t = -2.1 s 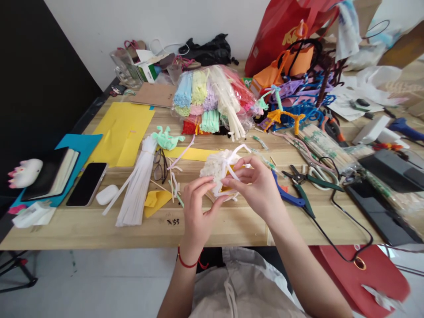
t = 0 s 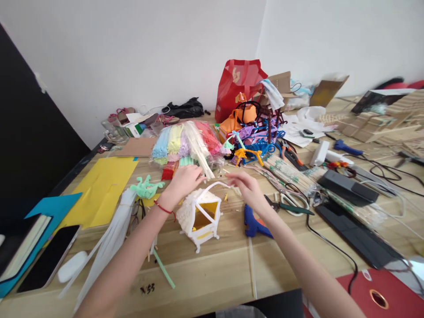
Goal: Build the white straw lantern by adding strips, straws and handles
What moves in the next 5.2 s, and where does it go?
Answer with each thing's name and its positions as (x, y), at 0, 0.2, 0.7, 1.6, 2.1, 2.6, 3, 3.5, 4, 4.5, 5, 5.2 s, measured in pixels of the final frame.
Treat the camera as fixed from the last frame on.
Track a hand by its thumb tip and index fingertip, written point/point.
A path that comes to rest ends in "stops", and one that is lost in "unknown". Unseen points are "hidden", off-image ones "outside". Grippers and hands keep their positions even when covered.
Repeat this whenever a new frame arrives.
cream pipe cleaner: hidden hidden (188, 165) (127, 213) (125, 247) (122, 252) (84, 221) (199, 183) (149, 142) (216, 203) (179, 178) (149, 195)
short wooden stick: hidden hidden hidden (204, 171) (198, 182) (195, 188) (214, 197) (205, 192) (196, 188) hidden hidden hidden
left hand: (205, 178)/(200, 179) (205, 179)/(199, 178) (186, 178)/(185, 188) (185, 180)/(185, 172) (193, 198)/(197, 191) (190, 202)/(192, 192) (186, 195)/(198, 191) (191, 189)/(201, 175) (191, 210)/(191, 204) (200, 222)/(205, 219) (203, 223)/(203, 224) (205, 223)/(206, 224)
right hand: (232, 179)/(226, 178) (209, 177)/(209, 167) (200, 172)/(201, 164) (210, 178)/(202, 171) (204, 186)/(196, 183) (201, 189)/(196, 186) (198, 193)/(191, 201) (197, 195)/(195, 193) (195, 209)/(185, 214) (219, 238)/(216, 236) (208, 224)/(202, 226) (210, 223)/(203, 225)

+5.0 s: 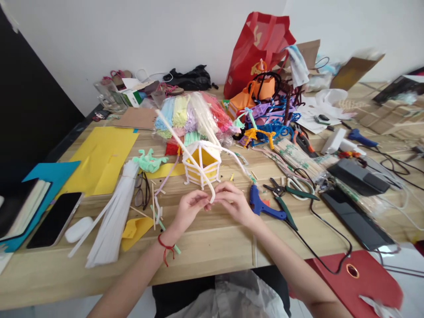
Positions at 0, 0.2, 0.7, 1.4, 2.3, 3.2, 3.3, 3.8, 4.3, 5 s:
cream pipe cleaner: (187, 152) (154, 167) (157, 164) (229, 161) (227, 158) (236, 178) (236, 178) (236, 178) (238, 179) (240, 187)
short wooden stick: hidden hidden hidden (222, 198) (220, 195) (220, 189) stops

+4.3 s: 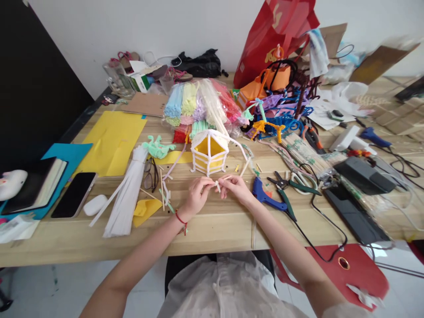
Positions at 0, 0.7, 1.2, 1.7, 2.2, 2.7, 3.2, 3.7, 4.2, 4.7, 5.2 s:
cream pipe cleaner: (244, 170) (245, 177) (242, 175) (242, 172) (240, 171) (242, 174) (246, 179) (249, 178) stops
short wooden stick: (225, 178) (224, 176) (223, 183) (224, 185) (222, 188) (220, 180) (220, 175) (218, 180) stops
right hand: (220, 181)/(218, 186) (220, 182)/(222, 187) (219, 187)/(217, 187) (220, 187)/(217, 185) (218, 189)/(220, 189) (216, 187)/(215, 185) (221, 185)/(215, 182) (220, 184)/(217, 179) (221, 183)/(216, 179) (224, 184)/(215, 178) (223, 184)/(219, 182)

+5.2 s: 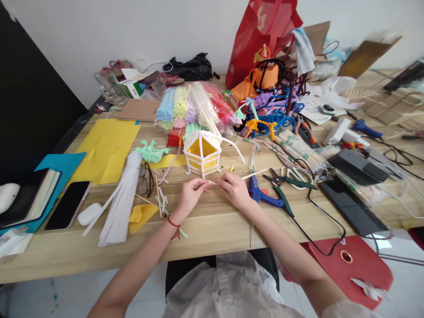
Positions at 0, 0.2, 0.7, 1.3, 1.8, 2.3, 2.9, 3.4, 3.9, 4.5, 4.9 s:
cream pipe cleaner: (246, 177) (245, 176) (244, 177) (246, 179) (246, 180) (245, 180) (247, 179) (246, 178) (238, 180) (224, 166) (214, 164)
short wooden stick: (212, 183) (213, 184) (216, 186) (220, 187) (220, 193) (206, 180) (221, 188) (214, 185) (203, 179) (195, 178) (178, 170)
clear plastic wrapper with green print: hidden hidden hidden hidden hidden hidden hidden hidden (244, 163) (254, 163) (252, 160)
left hand: (211, 184)/(210, 184) (212, 183)/(211, 185) (213, 186)/(212, 186) (212, 188)/(211, 188) (212, 190)/(208, 186) (206, 181)/(207, 180) (211, 186)/(211, 187) (209, 185)/(210, 186) (204, 180)/(203, 181) (200, 178)/(199, 178) (182, 170)/(181, 169)
right hand: (218, 184)/(214, 183) (219, 184)/(215, 185) (219, 185)/(214, 185) (217, 188)/(214, 188) (215, 188)/(216, 188) (212, 191)/(210, 188) (217, 183)/(215, 186) (217, 188)/(214, 188) (214, 191)/(209, 190) (243, 160)/(243, 163) (252, 162)/(247, 163)

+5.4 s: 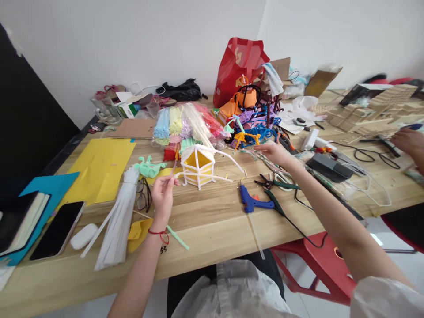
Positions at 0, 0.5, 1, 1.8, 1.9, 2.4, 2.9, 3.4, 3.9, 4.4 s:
cream pipe cleaner: (202, 175) (206, 173) (190, 226) (182, 234) (182, 233) (181, 232) (182, 232) (182, 232) (188, 236) (188, 235)
clear plastic wrapper with green print: (252, 154) (233, 165) (197, 180) (189, 192) (187, 191) (191, 189) (196, 187) (215, 175) (249, 152) (249, 155)
left hand: (174, 178)/(172, 178) (177, 181)/(176, 179) (173, 182)/(176, 183) (178, 197)/(191, 199) (168, 196)/(191, 200) (187, 187)/(185, 201) (188, 188)/(186, 201) (182, 192)/(187, 202) (180, 189)/(184, 193) (181, 188)/(184, 193)
right hand: (259, 153)/(253, 152) (241, 166)/(239, 145) (215, 202)/(225, 159) (211, 207)/(194, 187) (211, 207)/(192, 188) (214, 200)/(215, 169) (226, 183)/(224, 167) (224, 177)/(221, 178) (254, 162)/(252, 159) (248, 207)/(246, 200)

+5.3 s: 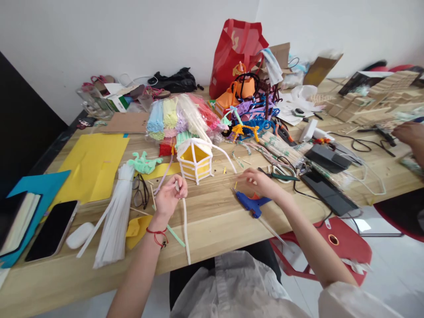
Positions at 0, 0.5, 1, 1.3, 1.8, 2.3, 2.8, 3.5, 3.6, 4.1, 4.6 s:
cream pipe cleaner: (185, 228) (187, 226) (195, 215) (195, 215) (199, 216) (214, 212) (194, 185) (196, 192) (197, 188) stops
short wooden stick: hidden hidden (177, 185) (178, 187) (178, 189) (188, 193) (197, 186) (202, 198) (200, 188) (201, 183) (203, 186)
blue hot glue gun: (250, 204) (250, 204) (247, 191) (245, 194) (244, 192) (239, 187) stops
left hand: (176, 186)/(179, 187) (171, 182)/(175, 184) (177, 178)/(177, 179) (177, 178)/(175, 178) (178, 178)/(176, 177) (185, 184)/(182, 183) (191, 185)/(190, 182) (193, 190)/(194, 191) (193, 188)/(195, 188) (192, 184)/(191, 183) (192, 186)/(190, 187)
right hand: (246, 181)/(236, 177) (244, 178)/(240, 174) (252, 198)/(241, 182) (259, 200)/(239, 184) (257, 200)/(237, 185) (211, 188)/(206, 181) (197, 190)/(197, 188) (198, 191)/(199, 192) (198, 188)/(199, 190) (202, 189)/(200, 189) (200, 187)/(197, 192)

